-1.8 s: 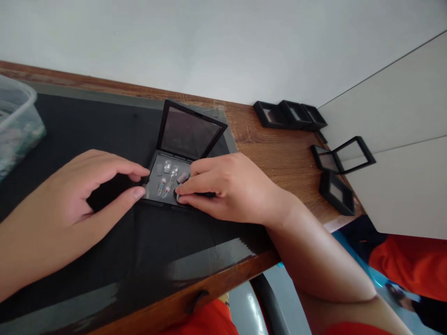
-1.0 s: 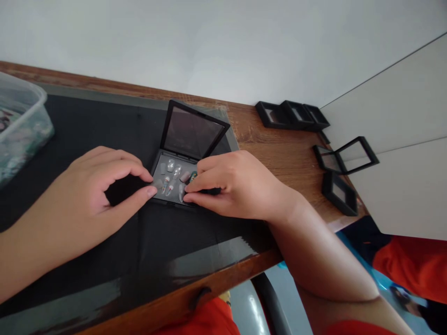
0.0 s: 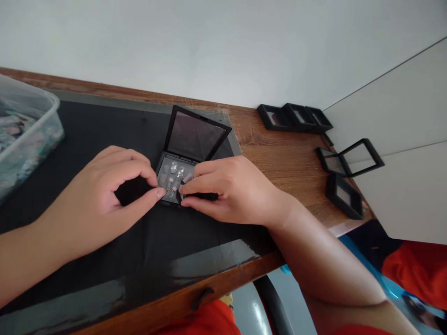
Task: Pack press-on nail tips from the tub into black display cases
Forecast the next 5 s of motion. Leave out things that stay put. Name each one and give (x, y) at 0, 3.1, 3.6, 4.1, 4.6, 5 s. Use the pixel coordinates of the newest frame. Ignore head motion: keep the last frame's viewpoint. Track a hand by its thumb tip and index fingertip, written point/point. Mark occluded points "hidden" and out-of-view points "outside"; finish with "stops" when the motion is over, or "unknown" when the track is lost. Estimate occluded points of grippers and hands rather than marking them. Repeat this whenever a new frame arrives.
right hand: (183, 199)/(183, 198) (194, 169)/(192, 176) (235, 151)/(211, 173) (226, 152)/(215, 175) (205, 173)/(198, 163) (193, 189)/(182, 171)

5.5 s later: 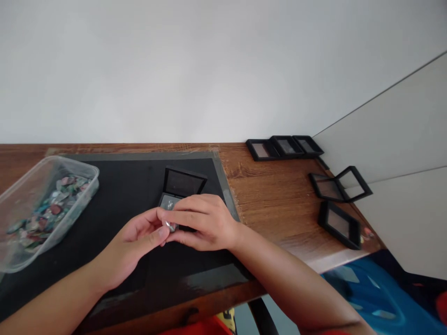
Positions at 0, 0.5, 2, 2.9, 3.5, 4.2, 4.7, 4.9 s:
pale teal nail tip: (169, 226) (172, 232) (166, 263) (147, 204) (151, 210) (140, 209) stops
small glittery nail tip: (172, 226) (175, 232) (178, 238) (184, 229) (181, 228) hidden hidden hidden
left hand: (170, 224)/(170, 231) (174, 229)/(170, 237) (173, 251)/(170, 247) (151, 198)/(141, 196) (153, 201)/(146, 202) (150, 209)/(151, 200) (160, 215)/(160, 201) (162, 221)/(162, 217)
right hand: (166, 240)/(161, 216) (163, 249)/(163, 220) (183, 238)/(176, 245) (189, 226)/(187, 230) (185, 224)/(184, 231) (169, 218)/(179, 210) (169, 223)/(176, 216) (166, 232)/(171, 225)

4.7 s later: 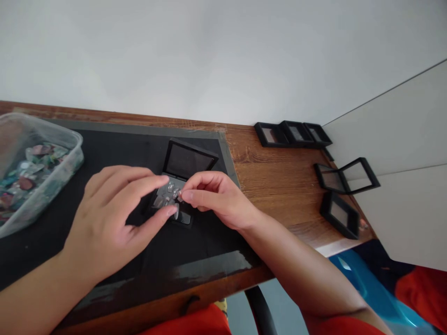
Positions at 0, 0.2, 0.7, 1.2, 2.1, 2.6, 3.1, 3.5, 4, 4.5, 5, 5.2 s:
black display case with nail tips: (182, 181) (182, 181) (182, 181) (182, 181) (182, 181) (182, 181) (182, 181) (182, 181) (179, 182) (170, 198) (182, 184) (181, 185)
left hand: (161, 197)/(163, 180) (164, 204)/(166, 199) (168, 207)/(177, 199) (185, 210)/(189, 200) (172, 203)/(181, 202) (143, 182)/(148, 184) (134, 187)/(141, 185) (136, 187)/(139, 179) (135, 181)/(134, 183) (137, 183)/(135, 180) (153, 202)/(152, 180) (160, 210)/(156, 182)
right hand: (174, 207)/(183, 198) (172, 217)/(177, 209) (180, 192)/(182, 199) (250, 163)/(259, 152) (233, 146)/(226, 149) (185, 211)/(184, 218) (174, 218)/(173, 222) (173, 214)/(174, 213) (205, 154)/(198, 150) (192, 172)/(187, 169) (203, 159)/(200, 155) (203, 159)/(198, 154)

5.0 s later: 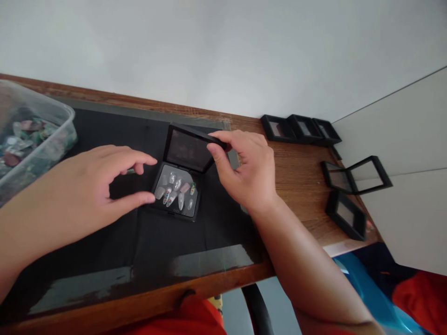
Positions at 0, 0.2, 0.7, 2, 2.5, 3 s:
black display case with nail tips: (183, 173) (182, 174) (176, 184) (179, 184) (200, 146) (228, 133)
left hand: (152, 188)/(152, 166) (158, 197)/(155, 169) (155, 198)/(141, 133) (163, 197)/(159, 148) unknown
right hand: (208, 144)/(205, 140) (208, 144)/(203, 140) (187, 212)/(193, 202) (179, 214)/(171, 150) (196, 173)/(215, 114) (222, 143)/(245, 120)

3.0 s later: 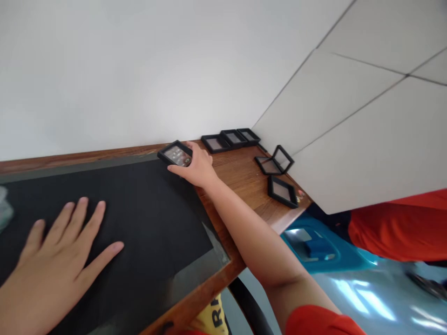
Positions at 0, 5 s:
black display case with nail tips: (177, 155) (253, 186)
right hand: (170, 166)/(184, 143) (110, 238)/(115, 226)

